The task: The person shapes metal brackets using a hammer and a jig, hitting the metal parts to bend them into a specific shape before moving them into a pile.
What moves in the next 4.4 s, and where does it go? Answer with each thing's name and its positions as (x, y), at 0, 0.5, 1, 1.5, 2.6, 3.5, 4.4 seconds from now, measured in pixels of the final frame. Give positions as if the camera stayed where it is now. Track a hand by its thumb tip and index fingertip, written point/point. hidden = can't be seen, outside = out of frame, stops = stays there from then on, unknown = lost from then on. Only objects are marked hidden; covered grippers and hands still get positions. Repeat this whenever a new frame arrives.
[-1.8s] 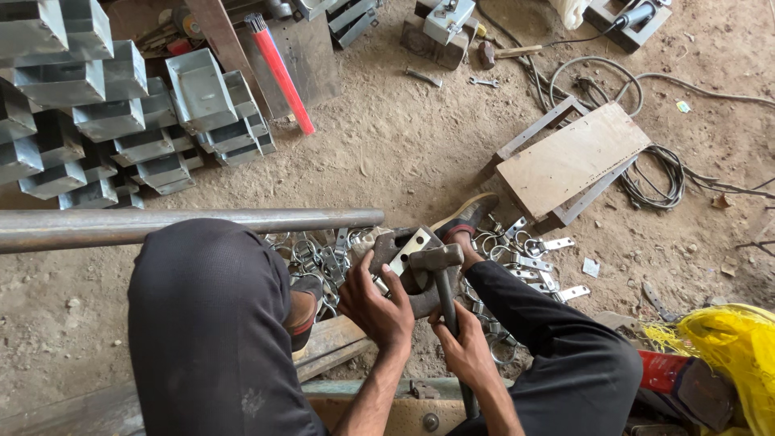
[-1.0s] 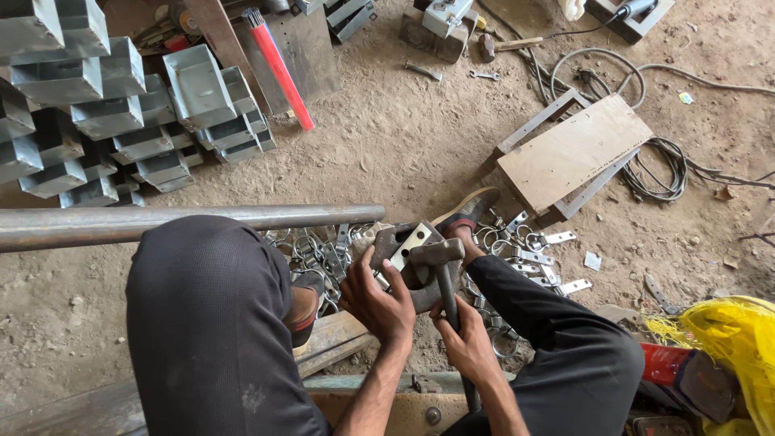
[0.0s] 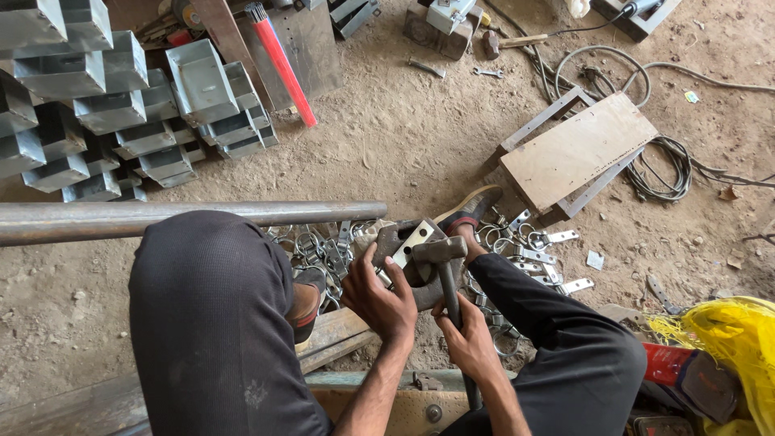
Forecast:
ball-peen hammer: (451, 292) (449, 291) (450, 291) (450, 291) (452, 292) (532, 255) (419, 259)
metal bracket with ring: (409, 246) (409, 246) (409, 246) (409, 246) (408, 248) (376, 243) (377, 246)
left hand: (389, 259)/(374, 245) (390, 259)/(373, 245) (389, 259)/(373, 245) (389, 259)/(374, 245) (388, 256)/(378, 246) (367, 239)/(354, 246) (367, 242)/(352, 249)
right hand: (441, 320)/(437, 313) (441, 319)/(437, 314) (441, 320)/(437, 313) (442, 320)/(437, 314) (443, 315)/(437, 311) (494, 289)/(490, 287) (425, 275)/(436, 263)

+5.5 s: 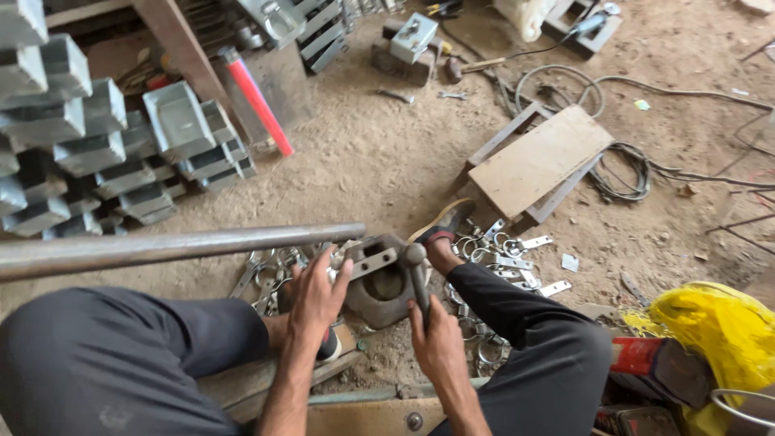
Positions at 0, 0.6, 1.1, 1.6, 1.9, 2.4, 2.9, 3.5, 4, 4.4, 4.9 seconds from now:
ball-peen hammer: (420, 288) (422, 271) (418, 267) (437, 262) (430, 269) (424, 277) (424, 283) (421, 282) (429, 277) (429, 278) (419, 289)
metal bracket with ring: (368, 264) (360, 264) (367, 260) (381, 263) (386, 270) (378, 277) (376, 282) (376, 281) (381, 276) stops
left hand: (349, 261)/(330, 242) (355, 300)/(320, 236) (346, 296)/(337, 256) (370, 293)/(345, 254) (373, 304)/(350, 260) (368, 317)/(354, 259) (367, 321)/(357, 265) (356, 327)/(353, 263) (357, 326)/(353, 262) (353, 325)/(357, 262) (362, 310)/(362, 252)
right hand: (414, 306)/(416, 316) (416, 289)/(428, 297) (414, 288)/(424, 291) (437, 275)/(434, 298) (428, 286)/(428, 298) (418, 296)/(429, 298) (420, 299)/(428, 306) (416, 298)/(426, 308) (430, 295)/(428, 313) (425, 298)/(422, 317) (414, 305)/(427, 305)

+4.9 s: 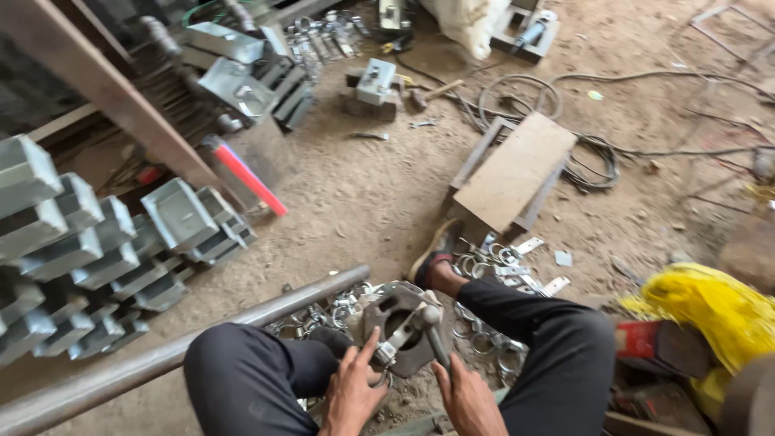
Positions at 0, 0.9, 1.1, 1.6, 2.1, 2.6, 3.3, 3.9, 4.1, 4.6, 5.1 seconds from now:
left hand: (387, 380)/(376, 322) (387, 382)/(374, 324) (387, 381)/(374, 324) (386, 381)/(372, 324) (386, 383)/(372, 325) (387, 385)/(358, 345) (385, 380)/(358, 352) (382, 343)/(367, 347) (381, 340)/(367, 347) (379, 340)/(363, 353) (365, 343)/(356, 351)
right hand: (436, 364)/(448, 359) (433, 368)/(445, 373) (433, 367)/(445, 376) (431, 367)/(446, 376) (433, 370)/(446, 374) (434, 372)/(440, 374) (439, 374)/(447, 372) (435, 368)/(446, 365) (437, 367)/(443, 367) (435, 369)/(444, 360) (435, 370)/(450, 359)

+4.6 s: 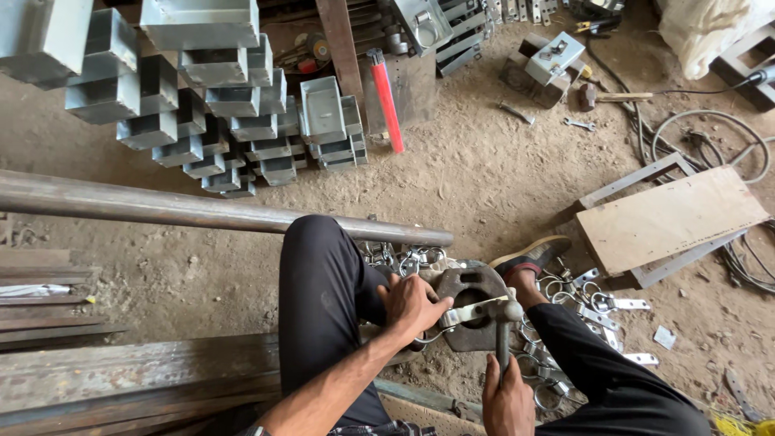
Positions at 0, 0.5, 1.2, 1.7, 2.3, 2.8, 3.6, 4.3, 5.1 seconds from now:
ball-peen hammer: (503, 343) (503, 342) (509, 342) (537, 333) (500, 332) (499, 333) (500, 329) (492, 331) (513, 334)
left hand: (452, 304)/(431, 306) (439, 299)/(427, 301) (450, 346)/(440, 284) (441, 349)/(438, 287) (449, 340)/(445, 278) (448, 336)/(447, 282) (448, 331)/(453, 290) (443, 333)/(435, 291) (437, 327)/(433, 292)
right hand: (492, 359)/(504, 357) (492, 360)/(510, 360) (499, 364)/(501, 368) (528, 353)/(517, 367) (490, 351)/(494, 355) (488, 355)/(505, 354) (484, 362)/(508, 321) (479, 353)/(506, 314) (501, 359)/(527, 320)

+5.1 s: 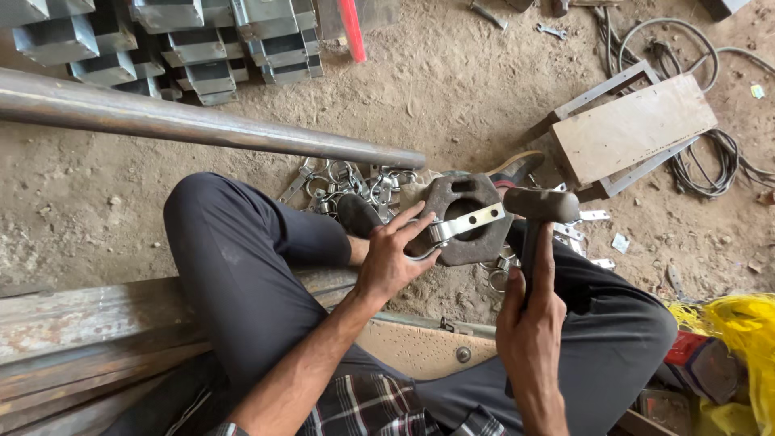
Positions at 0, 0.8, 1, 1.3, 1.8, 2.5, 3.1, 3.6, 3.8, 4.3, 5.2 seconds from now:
ball-peen hammer: (530, 248) (543, 253) (515, 244) (521, 254) (530, 296) (532, 270) (524, 258) (531, 250) stops
metal bracket with ring: (464, 224) (466, 222) (456, 216) (462, 221) (413, 207) (432, 192) (387, 159) (389, 166) (388, 159) (383, 158) (446, 205)
hexagonal iron jig block: (466, 219) (466, 219) (466, 219) (466, 219) (466, 219) (464, 220) (456, 214) (449, 217) (449, 217) (447, 211) (468, 209)
left hand: (438, 252)/(432, 216) (441, 249)/(435, 211) (441, 248)/(434, 210) (440, 249)/(433, 212) (415, 221)/(413, 206) (406, 218)/(408, 208) (374, 187)/(385, 194) (386, 187)/(392, 194) (386, 186)/(393, 193) (383, 180)/(381, 192) (436, 245)/(415, 218)
right hand: (517, 276)/(547, 232) (529, 273)/(536, 268) (506, 261)/(508, 264) (511, 268)/(513, 264) (511, 288)/(514, 273) (508, 273)/(521, 252) (511, 239)/(515, 234) (507, 232)/(519, 231) (506, 233)/(514, 232) (508, 232)/(517, 233) (503, 234)/(520, 222)

